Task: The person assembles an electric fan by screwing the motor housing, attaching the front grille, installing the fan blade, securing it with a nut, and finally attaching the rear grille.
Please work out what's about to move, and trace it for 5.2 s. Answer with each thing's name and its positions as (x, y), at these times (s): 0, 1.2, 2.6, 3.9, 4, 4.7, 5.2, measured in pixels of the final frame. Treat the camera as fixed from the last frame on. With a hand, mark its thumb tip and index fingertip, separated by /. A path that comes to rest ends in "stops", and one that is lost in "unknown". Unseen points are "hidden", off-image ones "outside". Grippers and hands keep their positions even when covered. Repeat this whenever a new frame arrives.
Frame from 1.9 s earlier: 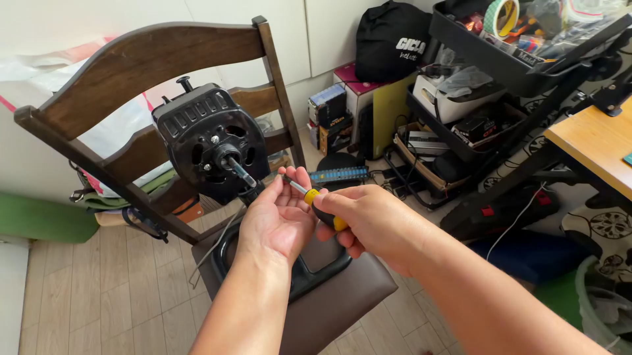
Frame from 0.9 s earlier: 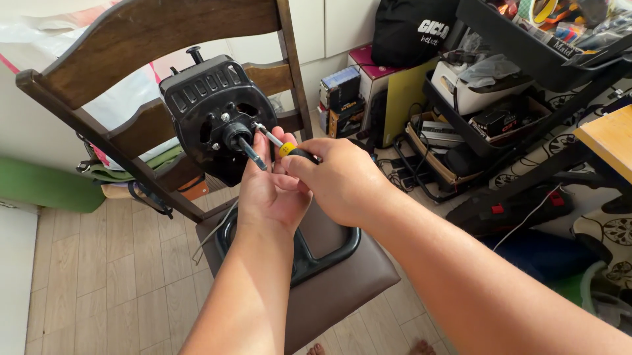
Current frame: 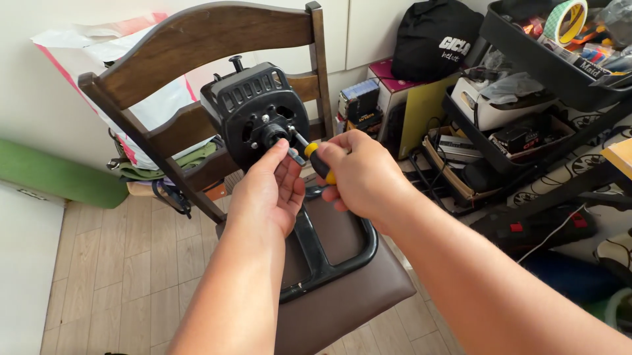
left hand: (282, 140)/(282, 153) (291, 147)/(295, 153) stops
right hand: (321, 143)/(327, 156) (322, 151)/(330, 149) (328, 141)/(320, 160) (321, 152)/(342, 150) (327, 138)/(330, 168) (324, 141)/(326, 159) (338, 136)/(330, 168)

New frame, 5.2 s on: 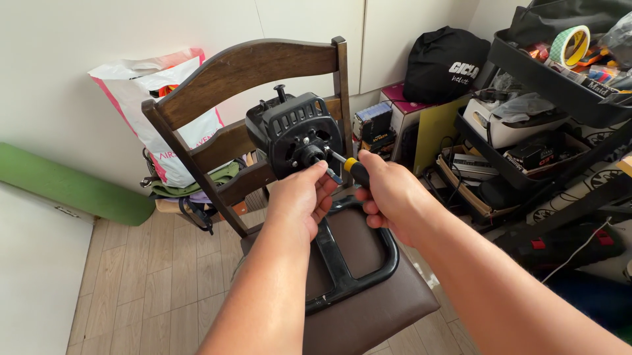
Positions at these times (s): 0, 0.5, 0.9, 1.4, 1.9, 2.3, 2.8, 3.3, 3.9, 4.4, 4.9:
right hand: (364, 152)/(356, 181) (366, 150)/(356, 180) (349, 174)/(360, 175) (353, 170)/(366, 144) (353, 178)/(365, 172) (368, 143)/(360, 174) (370, 152)/(359, 166) (361, 152)/(351, 187) (370, 159)/(349, 183) (362, 158)/(358, 178) (365, 154)/(361, 184)

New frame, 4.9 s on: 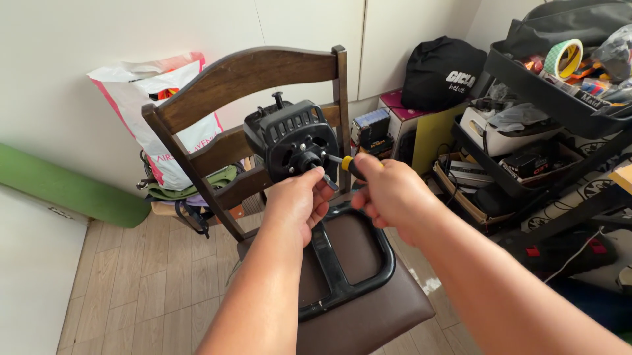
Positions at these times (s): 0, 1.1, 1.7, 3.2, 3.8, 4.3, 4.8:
yellow and black stubby screwdriver: (350, 165) (353, 167) (356, 170) (356, 174) (345, 167) (353, 175) (406, 167)
left hand: (318, 169)/(323, 176) (318, 172)/(321, 179) (321, 169)/(325, 175) (326, 172)/(329, 177) (326, 171)/(327, 176) (324, 172)/(326, 178) (339, 207)/(346, 214)
right hand: (362, 160)/(358, 189) (348, 176)/(366, 152) (352, 181)/(364, 163) (368, 166)/(354, 175) (358, 158)/(353, 163) (369, 169)/(357, 179) (418, 157)/(408, 168)

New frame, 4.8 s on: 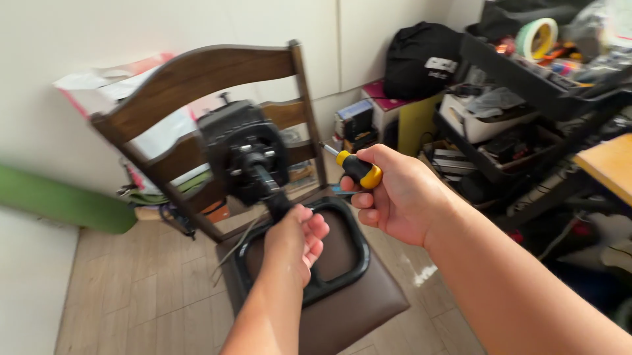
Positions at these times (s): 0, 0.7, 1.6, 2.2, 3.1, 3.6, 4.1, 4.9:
yellow and black stubby screwdriver: (353, 165) outside outside (590, 178) (322, 224) (303, 215) (301, 209) (294, 198)
small silver screw: hidden hidden hidden (527, 139) (288, 186) (272, 176) hidden hidden
left hand: (301, 207)/(310, 213) outside outside (522, 135)/(529, 137) (288, 188)/(298, 185) (267, 177)/(277, 183) (265, 170)/(276, 177) (270, 177)/(283, 178)
right hand: (363, 154)/(356, 166) outside outside (584, 194)/(594, 165) (318, 240)/(327, 213) (304, 236)/(307, 202) (298, 229)/(305, 198) (312, 188)/(302, 195)

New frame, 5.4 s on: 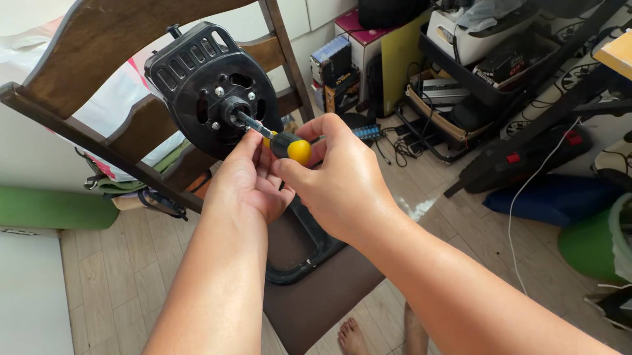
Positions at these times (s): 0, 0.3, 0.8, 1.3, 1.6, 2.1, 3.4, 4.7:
left hand: (255, 128)/(262, 134) (263, 128)/(277, 123) (260, 129)/(279, 123) (254, 135)/(272, 133) (261, 127)/(286, 117) (261, 127)/(276, 131) stops
right hand: (280, 166)/(304, 139) (295, 135)/(301, 179) (296, 132)/(297, 175) (283, 142)/(300, 172) (302, 115)/(298, 174) (280, 136)/(306, 178) (305, 131)/(296, 167) (272, 159)/(302, 148)

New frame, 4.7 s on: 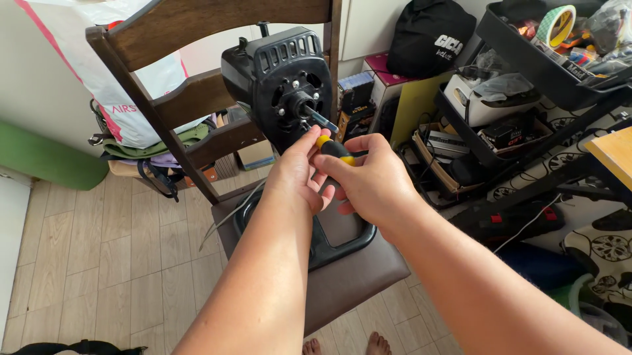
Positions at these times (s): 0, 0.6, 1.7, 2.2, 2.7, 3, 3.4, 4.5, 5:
left hand: (315, 126)/(325, 134) (289, 128)/(237, 110) (289, 131)/(245, 109) stops
right hand: (326, 157)/(347, 155) (328, 166)/(353, 147) (335, 147)/(334, 152) (322, 161)/(344, 145) (331, 146)/(339, 171) (328, 147)/(324, 162) (336, 137)/(325, 149) (320, 155)/(347, 151) (316, 167)/(347, 160)

